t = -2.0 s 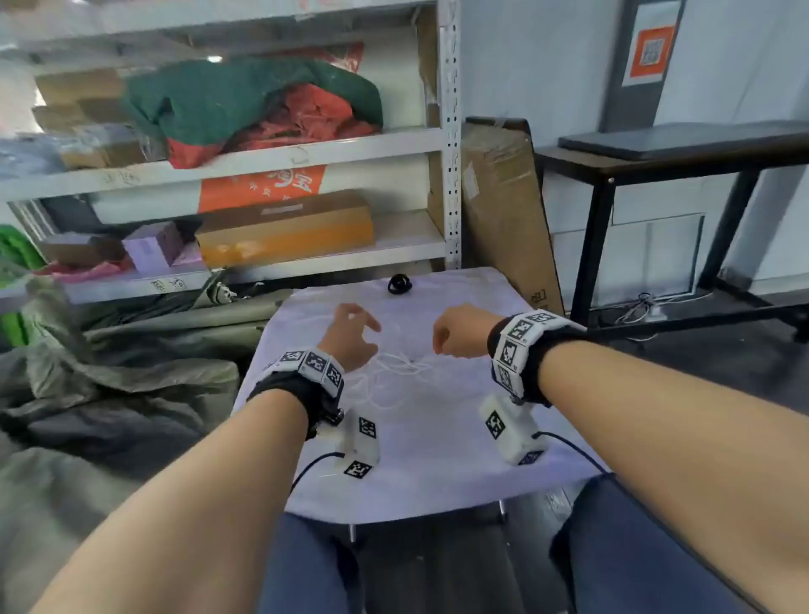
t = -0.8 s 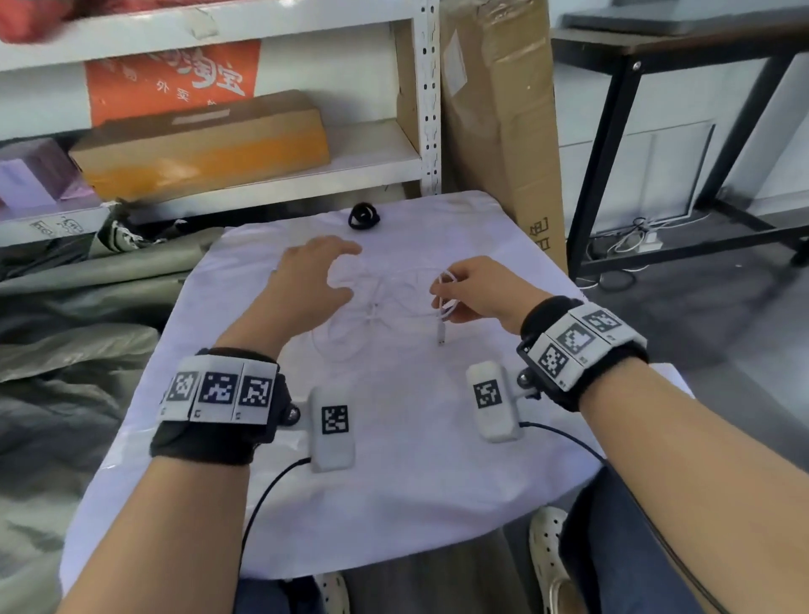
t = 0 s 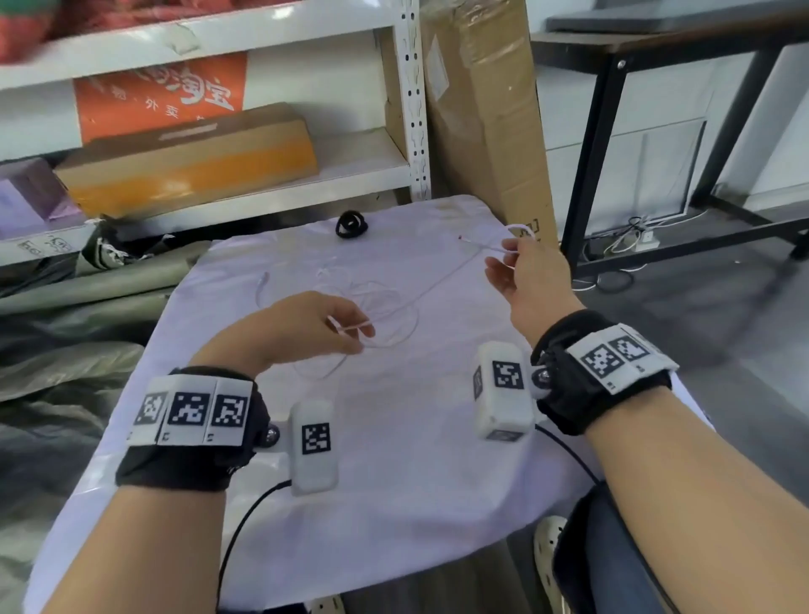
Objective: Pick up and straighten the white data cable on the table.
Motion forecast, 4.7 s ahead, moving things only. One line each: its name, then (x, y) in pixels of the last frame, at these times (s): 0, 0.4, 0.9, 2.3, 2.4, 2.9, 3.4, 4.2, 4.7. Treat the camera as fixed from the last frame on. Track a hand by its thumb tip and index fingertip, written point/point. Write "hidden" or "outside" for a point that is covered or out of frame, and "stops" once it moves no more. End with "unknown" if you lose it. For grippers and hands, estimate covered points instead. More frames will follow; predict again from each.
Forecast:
white data cable: (386, 317) (367, 310) (362, 314) (370, 328) (374, 329) (360, 319) (327, 326) (350, 293) (235, 269)
left hand: (368, 344)/(375, 334) (336, 268)/(354, 286) (351, 243)/(369, 246) (401, 279)/(419, 259) (406, 277)/(420, 266) (237, 250)/(259, 254) (244, 236)/(274, 241) (290, 309)/(289, 320) (178, 279)/(197, 283)
right hand: (517, 246)/(503, 243) (496, 252)/(486, 254) (422, 262)/(405, 277) (409, 272)/(384, 282) (412, 269)/(386, 281) (505, 256)/(490, 257) (315, 269)/(318, 284) (487, 146)/(477, 150) (537, 204)/(525, 199)

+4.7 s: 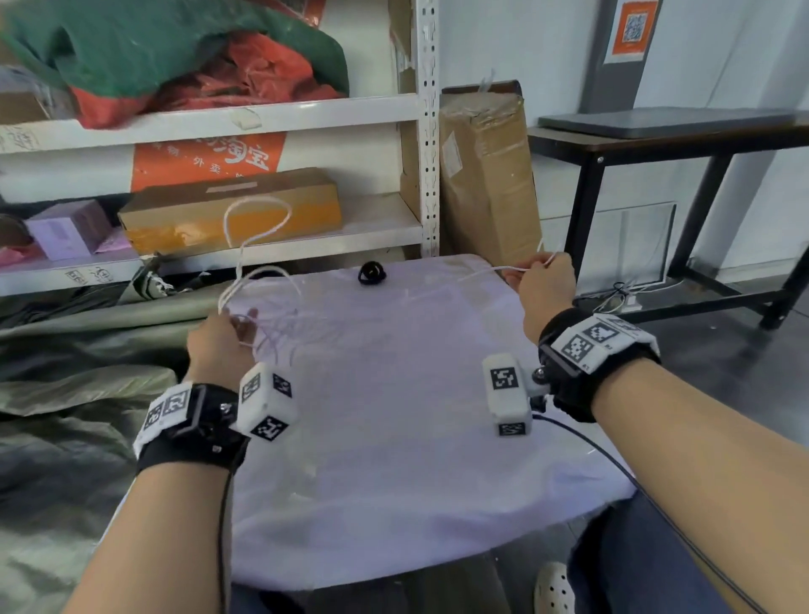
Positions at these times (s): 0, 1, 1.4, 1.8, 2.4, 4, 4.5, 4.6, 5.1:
white data cable: (284, 304) (357, 363) (343, 359) (333, 359) (342, 326) (375, 300) (343, 318) (337, 321) (310, 337)
left hand: (243, 308)/(254, 313) (350, 344)/(365, 306) (339, 383)/(356, 345) (305, 314)/(320, 313) (298, 272)/(308, 270) (346, 259)/(347, 277) unknown
right hand: (537, 266)/(528, 262) (405, 330)/(401, 330) (381, 365)/(368, 371) (390, 359)/(390, 367) (409, 317)/(416, 311) (407, 280)/(404, 285) unknown

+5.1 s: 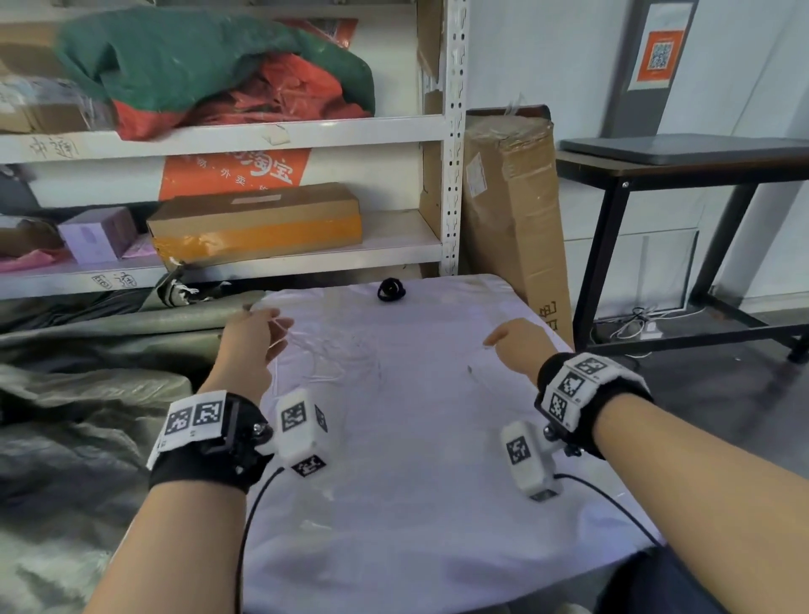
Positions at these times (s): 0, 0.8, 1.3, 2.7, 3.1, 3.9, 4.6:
white data cable: (331, 354) (339, 371) (329, 369) (374, 349) (389, 360) (389, 348) (406, 345)
left hand: (269, 311)/(282, 309) (309, 316)/(328, 321) (262, 319)/(239, 274) (301, 303)/(307, 314) (299, 320)/(276, 309) (294, 286)/(305, 280) (348, 269)/(335, 232)
right hand: (504, 342)/(488, 343) (398, 360)/(391, 326) (374, 315)/(376, 335) (548, 266)/(523, 280) (532, 275)/(512, 291) (480, 318)/(479, 325) (484, 314)/(466, 333)

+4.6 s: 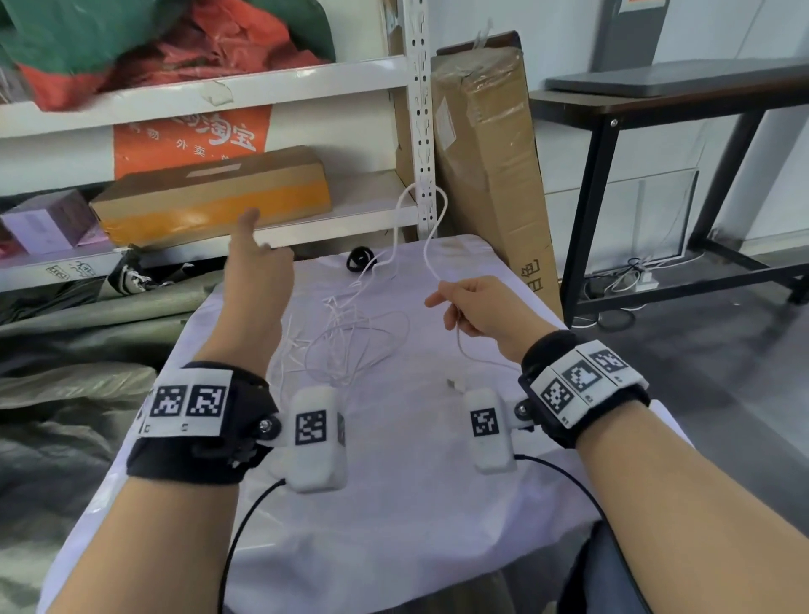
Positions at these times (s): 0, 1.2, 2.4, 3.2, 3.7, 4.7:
white data cable: (360, 323) (382, 345) (374, 343) (345, 334) (370, 347) (371, 334)
left hand: (280, 243)/(263, 200) (399, 246)/(410, 244) (384, 281)/(398, 281) (238, 254)/(253, 252) (372, 305)/(390, 290) (377, 296)/(392, 300)
right hand: (444, 283)/(427, 305) (398, 319)/(395, 329) (414, 295)/(403, 302) (440, 317)/(440, 337) (476, 236)/(461, 233) (478, 277)/(462, 286)

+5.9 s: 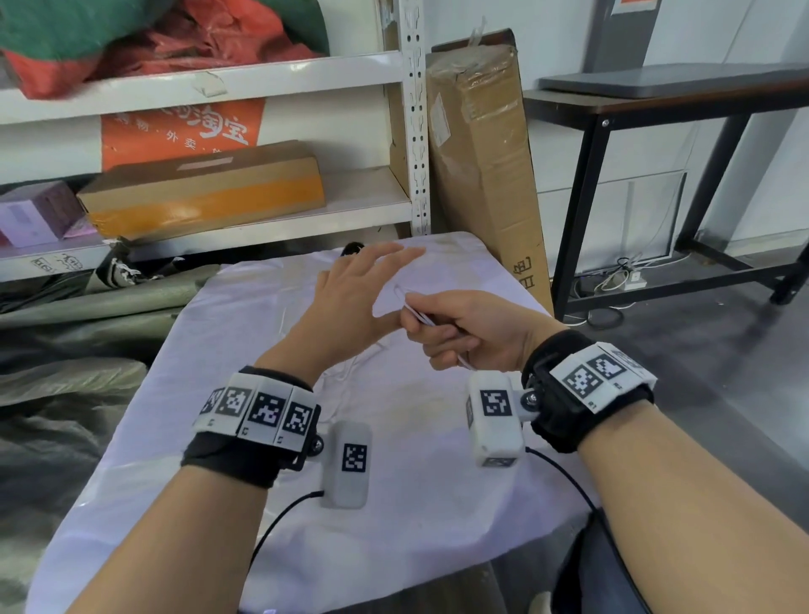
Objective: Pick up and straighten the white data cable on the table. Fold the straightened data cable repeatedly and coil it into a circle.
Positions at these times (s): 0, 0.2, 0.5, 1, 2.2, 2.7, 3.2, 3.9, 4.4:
white data cable: (367, 348) (367, 341) (358, 336) (353, 336) (364, 337) (329, 338) (366, 371) (367, 357) (384, 323)
left hand: (411, 311)/(420, 250) (399, 302)/(411, 284) (367, 277)/(373, 276) (352, 280)/(368, 276) (383, 309)/(383, 320) (329, 283)/(329, 287) (410, 347)/(423, 343) (399, 317)/(400, 297) (345, 276)/(351, 283)
right hand: (404, 296)/(410, 330) (395, 306)/(407, 343) (401, 303)/(401, 333) (411, 318)/(392, 336) (525, 256)/(538, 253) (584, 237)/(553, 214) (457, 260)/(445, 261) (408, 296)/(407, 326) (473, 250)/(466, 267)

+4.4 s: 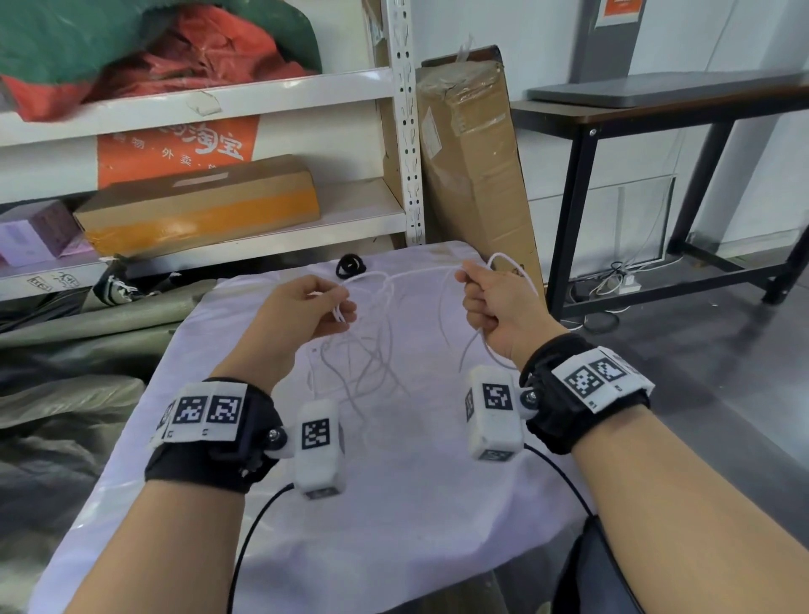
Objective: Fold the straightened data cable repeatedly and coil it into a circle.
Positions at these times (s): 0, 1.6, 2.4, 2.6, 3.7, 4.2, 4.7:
white data cable: (379, 335) (380, 312) (384, 327) (394, 335) (397, 349) (390, 352) (389, 361)
left hand: (340, 290)/(346, 296) (352, 268)/(370, 279) (337, 334)/(332, 340) (341, 353)/(348, 355) (373, 348)/(388, 342) (358, 319)/(377, 308) (355, 317)/(361, 312)
right hand: (466, 262)/(459, 279) (408, 286)/(412, 323) (557, 282)/(558, 281) (563, 278)/(562, 264) (417, 314)/(404, 317) (405, 310)/(407, 338) (403, 333)/(411, 352)

